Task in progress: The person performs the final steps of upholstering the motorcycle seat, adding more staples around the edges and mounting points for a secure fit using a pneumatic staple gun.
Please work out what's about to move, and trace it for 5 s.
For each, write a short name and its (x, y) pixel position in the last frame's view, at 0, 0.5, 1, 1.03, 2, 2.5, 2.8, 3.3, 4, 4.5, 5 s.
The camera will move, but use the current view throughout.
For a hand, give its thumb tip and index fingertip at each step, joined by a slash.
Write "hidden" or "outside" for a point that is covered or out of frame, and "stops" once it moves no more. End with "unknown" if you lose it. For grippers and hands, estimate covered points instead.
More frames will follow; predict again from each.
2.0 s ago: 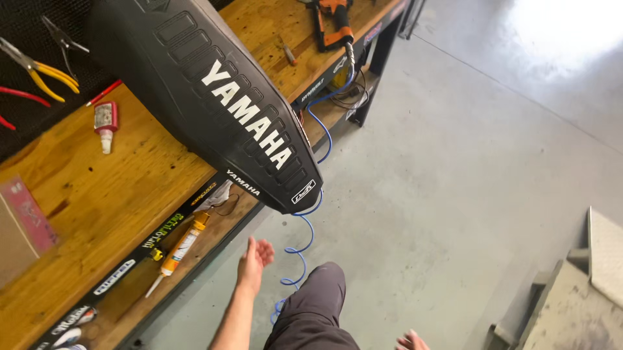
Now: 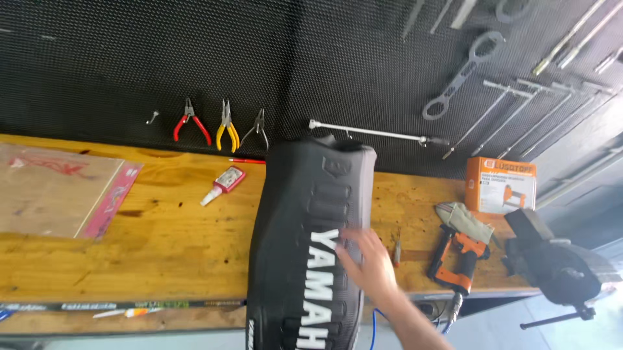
black Yamaha motorcycle seat: (311, 261) (302, 251) (326, 227) (316, 218) (267, 224) (281, 221) (279, 221) (288, 224) (289, 223) (254, 230) (274, 219)
right hand: (339, 253)/(342, 241) (288, 157)/(308, 133) (478, 173)/(497, 160) (457, 193)/(477, 173) (375, 283)/(375, 268) (366, 276)/(361, 273) (355, 277)/(356, 274) (346, 284)/(349, 276) (344, 279)/(345, 278) (331, 281)/(339, 280) (359, 265)/(367, 245)

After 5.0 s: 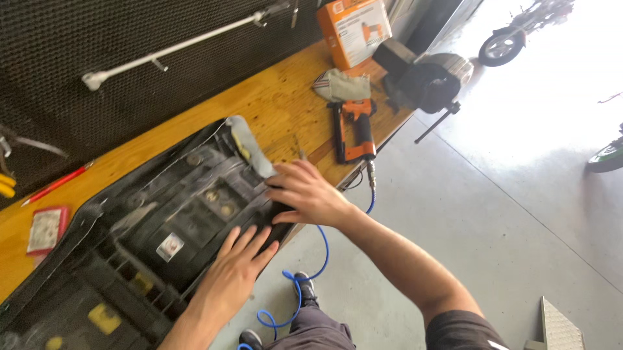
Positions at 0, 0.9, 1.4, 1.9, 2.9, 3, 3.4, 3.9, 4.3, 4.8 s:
black Yamaha motorcycle seat: (136, 261) (127, 282) (130, 285) (125, 291) (136, 291) (136, 290) (138, 289) (128, 284) (130, 275) (145, 277)
orange pneumatic staple gun: (354, 129) (406, 179) (300, 269) (287, 269) (299, 268) (299, 267) (307, 263) (304, 274) (395, 163) (340, 132)
left hand: (253, 290)/(276, 247) (270, 252)/(266, 247) (273, 251)/(270, 239) (258, 255)/(266, 243) (258, 254)/(273, 245) (257, 255)/(273, 247) (263, 258)/(275, 247) (263, 281)/(271, 255) (264, 252)/(268, 233) (274, 251)/(273, 258)
right hand: (274, 227)/(268, 200) (411, 183)/(409, 195) (259, 284)/(298, 296) (242, 275)/(276, 292) (258, 274)/(285, 284) (261, 275)/(286, 283) (272, 275)/(294, 281) (270, 280)/(299, 291) (401, 139)/(396, 163) (347, 108)/(348, 127)

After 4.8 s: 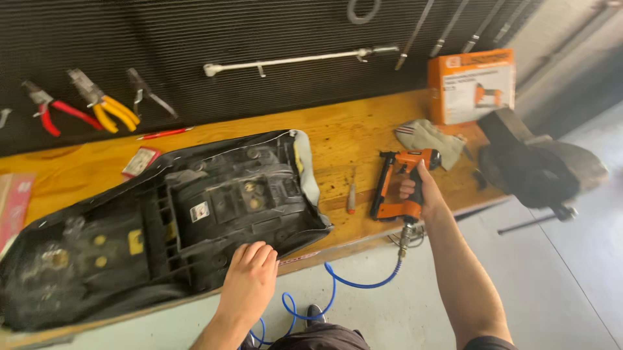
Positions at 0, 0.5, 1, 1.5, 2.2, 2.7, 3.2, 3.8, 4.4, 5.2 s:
black Yamaha motorcycle seat: (170, 228) (166, 230) (168, 240) (179, 237) (59, 148) (122, 208) (213, 248) (223, 227) (226, 223) (231, 218)
left hand: (276, 263)/(273, 270) (217, 318)/(219, 315) (200, 302)/(184, 312) (220, 300)/(190, 297) outside outside (116, 270)/(146, 264) (163, 214)/(140, 217) (153, 189)/(137, 187) (132, 138)/(156, 154)
right hand: (421, 163)/(414, 182) (402, 172)/(418, 195) (363, 218)/(347, 227) (323, 233)/(282, 237) (255, 270)/(246, 200) (241, 204)/(245, 175) (270, 227)/(278, 217) (276, 196)/(287, 187) (249, 168)/(279, 147) (271, 119)/(271, 141)

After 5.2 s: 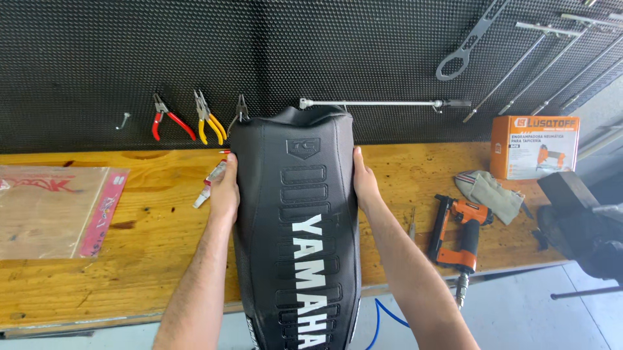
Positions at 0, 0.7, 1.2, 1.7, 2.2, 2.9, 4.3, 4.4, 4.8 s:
black Yamaha motorcycle seat: (297, 238) (299, 239) (299, 240) (298, 240) (303, 242) (294, 243) (250, 255) (253, 253) (247, 254)
left hand: (234, 153)/(245, 169) (230, 153)/(236, 169) (242, 150)/(237, 152) (233, 139)/(244, 156) (248, 155)/(237, 153) (234, 144)/(240, 162) (144, 314)/(162, 306) outside/(181, 335) (171, 344)/(172, 343)
right hand: (355, 153)/(346, 172) (358, 152)/(348, 169) (359, 153)/(350, 171) (362, 156)/(351, 173) (365, 157)/(357, 169) (358, 239)/(361, 235) (319, 294)/(319, 299) (320, 300)/(317, 305) (279, 323)/(300, 303)

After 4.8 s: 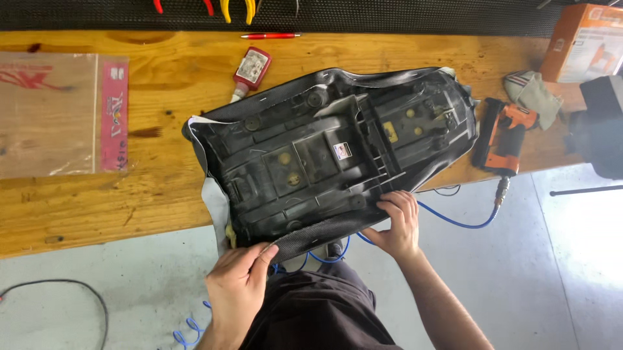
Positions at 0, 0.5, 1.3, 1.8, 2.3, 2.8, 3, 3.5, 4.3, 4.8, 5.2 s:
black Yamaha motorcycle seat: (326, 160) (324, 165) (354, 153) (301, 156) (292, 157) (290, 161) (293, 158) (294, 161) (293, 164) (293, 164) (298, 167)
orange pneumatic staple gun: (503, 136) (503, 136) (532, 177) (418, 325) (310, 326) (251, 277) (245, 270) (231, 257) (248, 265) (254, 275) (257, 276)
left hand: (273, 253)/(271, 252) (265, 249)/(236, 234) (293, 281)/(287, 249) (270, 256)/(251, 253) (266, 253)/(249, 263) (265, 254)/(243, 264) (267, 255)/(245, 261) (269, 260)/(252, 263) (260, 259)/(244, 266) stops
right hand: (357, 227)/(381, 208) (465, 182)/(478, 176) (539, 178)/(534, 171) (419, 349)/(415, 311) (285, 342)/outside (231, 274)/(249, 312) (228, 262)/(243, 298) (208, 237)/(229, 269) (225, 248)/(245, 286) (229, 256)/(249, 294) (233, 259)/(251, 296)

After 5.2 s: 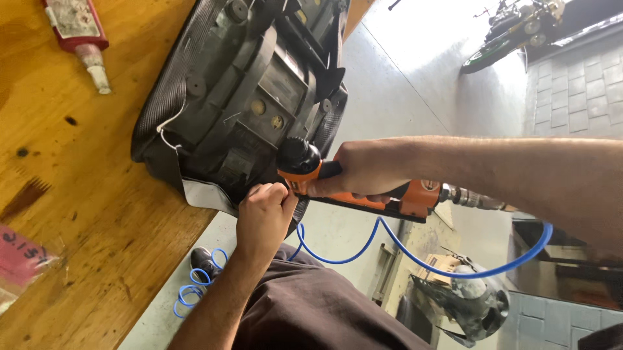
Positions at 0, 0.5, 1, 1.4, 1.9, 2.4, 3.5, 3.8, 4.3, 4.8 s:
black Yamaha motorcycle seat: (258, 92) (265, 68) (286, 66) (282, 54) (295, 45) (315, 40) (302, 46) (312, 39) (296, 53) (338, 25)
orange pneumatic staple gun: (350, 182) (435, 192) (380, 249) (371, 242) (398, 211) (418, 159) (377, 83) (388, 58) (398, 32) outside
left hand: (292, 196)/(281, 213) (298, 186)/(281, 203) (310, 199)/(303, 195) (295, 196)/(290, 193) (307, 182)/(299, 181) (380, 153)/(373, 165) (333, 84)/(334, 85) (358, 62)/(364, 82) (343, 50)/(335, 44) (376, 53)/(374, 53)
right hand: (311, 195)/(347, 204) (430, 194)/(444, 225) (375, 234)/(375, 248) (362, 230)/(366, 245) (390, 204)/(386, 212) (418, 161)/(415, 172) (384, 95)/(382, 96) (396, 65)/(384, 67) (402, 36)/(402, 48) outside

